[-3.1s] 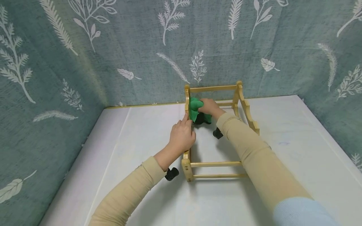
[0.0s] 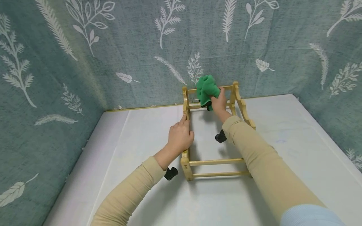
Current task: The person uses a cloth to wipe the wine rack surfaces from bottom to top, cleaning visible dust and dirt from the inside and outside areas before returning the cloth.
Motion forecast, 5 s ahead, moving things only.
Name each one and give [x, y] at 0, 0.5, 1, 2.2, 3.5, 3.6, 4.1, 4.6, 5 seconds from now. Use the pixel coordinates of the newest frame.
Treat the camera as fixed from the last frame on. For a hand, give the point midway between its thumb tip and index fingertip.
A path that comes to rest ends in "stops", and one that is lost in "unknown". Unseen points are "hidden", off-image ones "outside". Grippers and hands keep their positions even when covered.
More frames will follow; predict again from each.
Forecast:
green cloth with black trim: [207, 91] [221, 89] [230, 55] [282, 131] [280, 137] stops
wooden wine rack: [216, 131] [216, 130] [217, 131] [217, 130] [204, 129] [204, 128] [204, 129] [201, 128] [201, 128]
left hand: [185, 125] [186, 125] [185, 125] [209, 154] [191, 152] [192, 152] [219, 161] [212, 165] [196, 167]
right hand: [209, 91] [222, 90] [230, 58] [282, 126] [278, 130] [277, 125] [247, 94] [264, 116] [270, 128]

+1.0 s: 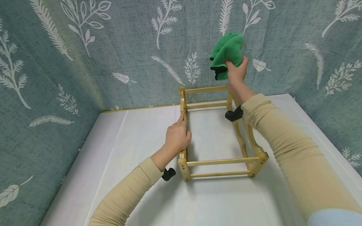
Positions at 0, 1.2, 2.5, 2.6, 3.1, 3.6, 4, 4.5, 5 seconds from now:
green cloth with black trim: [227, 55] [279, 131] [277, 137] stops
wooden wine rack: [214, 131] [214, 130] [201, 129] [201, 129] [201, 129] [199, 128] [198, 128] [198, 125] [197, 123]
left hand: [183, 125] [206, 154] [189, 152] [189, 153] [216, 162] [210, 165] [194, 167] [163, 145] unknown
right hand: [227, 58] [279, 125] [275, 129] [274, 125] [244, 94] [261, 115] [267, 128] [267, 129] unknown

